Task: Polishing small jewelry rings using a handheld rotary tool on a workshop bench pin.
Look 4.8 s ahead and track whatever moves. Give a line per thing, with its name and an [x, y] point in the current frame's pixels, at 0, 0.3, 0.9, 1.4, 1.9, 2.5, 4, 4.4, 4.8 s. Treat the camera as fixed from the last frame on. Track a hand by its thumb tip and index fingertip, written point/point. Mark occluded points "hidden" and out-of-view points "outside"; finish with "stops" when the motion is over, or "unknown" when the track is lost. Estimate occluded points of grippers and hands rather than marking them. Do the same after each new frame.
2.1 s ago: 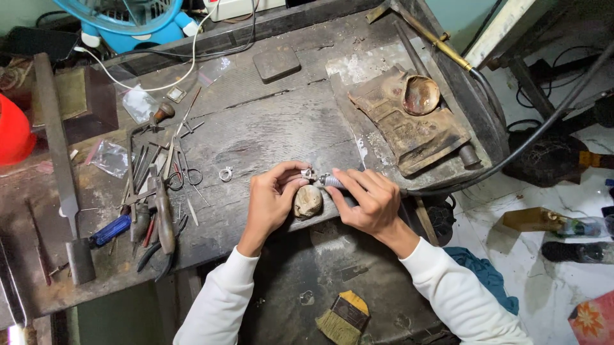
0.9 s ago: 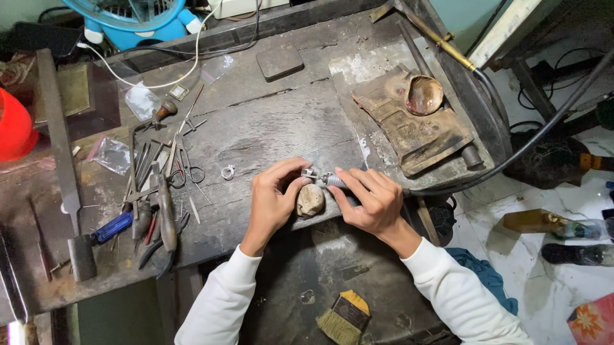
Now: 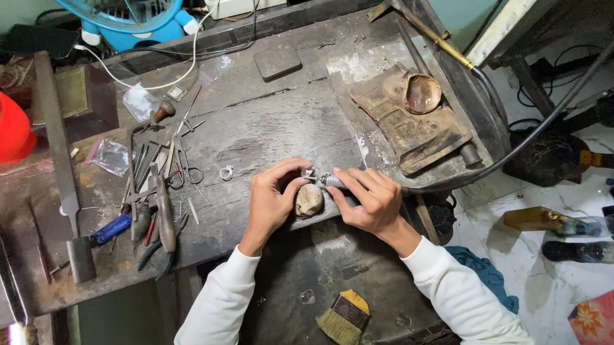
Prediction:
rotary tool handpiece: [338, 181] [338, 179] [338, 179] [341, 178] [348, 177] [346, 177] [337, 184] [347, 180] [351, 176]
small silver ring: [307, 172] [309, 172] [308, 171] [306, 171] [297, 170] [300, 169] [309, 177] [299, 168] [291, 166]
left hand: [309, 177]/[310, 165] [309, 177]/[310, 165] [307, 177]/[307, 164] [306, 177]/[304, 160] [303, 175]/[296, 164] [305, 176]/[301, 173] [312, 181]/[310, 169] [300, 174]/[295, 154] [284, 169]/[295, 157]
right hand: [329, 185]/[334, 172] [330, 182]/[335, 169] [329, 184]/[334, 171] [332, 182]/[338, 169] [338, 180]/[345, 165] [338, 181]/[344, 167] [330, 188]/[334, 175] [338, 186]/[342, 173] [343, 179]/[348, 168]

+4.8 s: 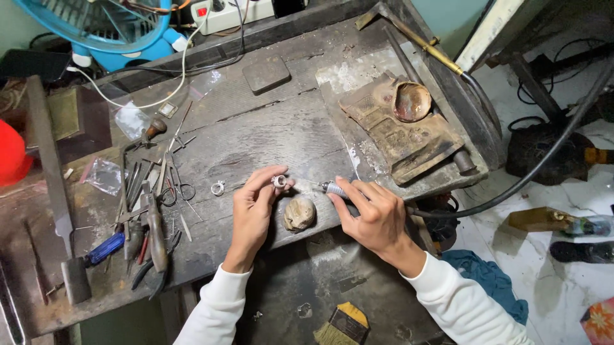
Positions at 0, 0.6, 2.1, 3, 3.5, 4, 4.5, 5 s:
yellow-handled brush: [344, 325] [344, 325] [344, 325] [344, 325] [331, 324] [325, 227] [310, 201] [318, 137]
small silver ring: [280, 180] [209, 183] [260, 188] [276, 212] [278, 226] [267, 210] [264, 212] [240, 191]
small silver ring: [218, 189] [217, 187] [268, 188] [283, 207] [286, 222] [274, 211] [269, 215] [246, 190]
left hand: [273, 184]/[284, 171] [216, 186]/[213, 176] [269, 196]/[258, 169] [287, 221]/[275, 198] [287, 230]/[276, 207] [265, 220]/[272, 207] [258, 218]/[270, 211] [252, 195]/[247, 184]
right hand: [332, 192]/[336, 181] [329, 194]/[334, 182] [327, 195]/[333, 182] [328, 338]/[348, 297] [338, 330]/[339, 309] [333, 236]/[334, 225] [305, 199]/[303, 191] [318, 140]/[332, 111]

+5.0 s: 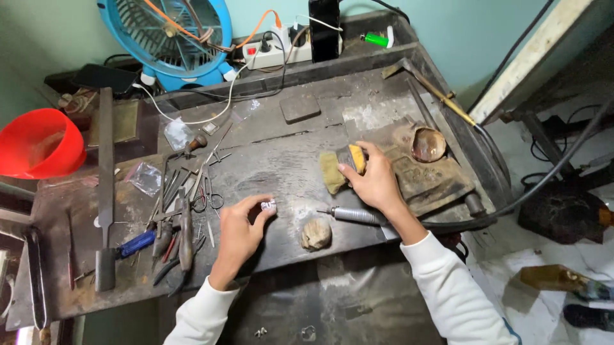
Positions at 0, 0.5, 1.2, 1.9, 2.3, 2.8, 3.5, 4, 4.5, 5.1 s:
rotary tool handpiece: [356, 216] [349, 211] [346, 209] stops
small silver ring: [267, 205] [266, 195] [290, 195] [260, 194] [252, 194] stops
small silver ring: [272, 205] [271, 200] [294, 195] [270, 204] [281, 202] [316, 202] stops
left hand: [276, 210]/[273, 200] [269, 200]/[266, 182] [294, 202]/[293, 189] [262, 199]/[265, 185] [284, 207]/[286, 197] [321, 213]/[322, 196] [320, 213]/[325, 200] stops
right hand: [342, 167]/[357, 144] [343, 215]/[352, 194] [348, 218]/[352, 204] [348, 217]/[352, 203] [347, 216]/[350, 201] [347, 218]/[349, 206] [344, 217]/[344, 208] stops

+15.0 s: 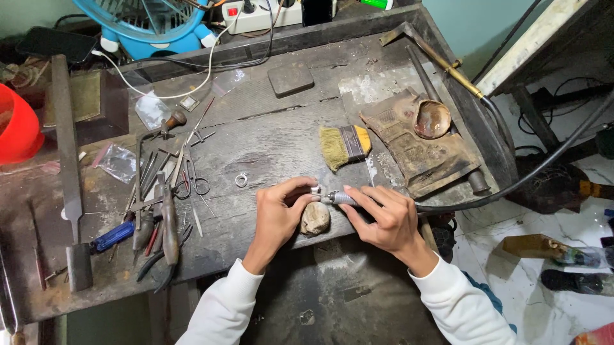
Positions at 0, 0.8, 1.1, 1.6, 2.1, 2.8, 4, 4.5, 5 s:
small silver ring: [241, 179] [241, 179] [241, 179] [241, 179] [241, 179] [241, 179] [317, 187] stops
small silver ring: [316, 190] [315, 189] [315, 189] [316, 188] [311, 187] [280, 184] [275, 178] stops
left hand: [316, 197]/[316, 186] [317, 198]/[315, 186] [317, 197]/[315, 185] [318, 196]/[314, 184] [316, 193]/[313, 181] [287, 190]/[286, 176] [318, 195]/[319, 181] stops

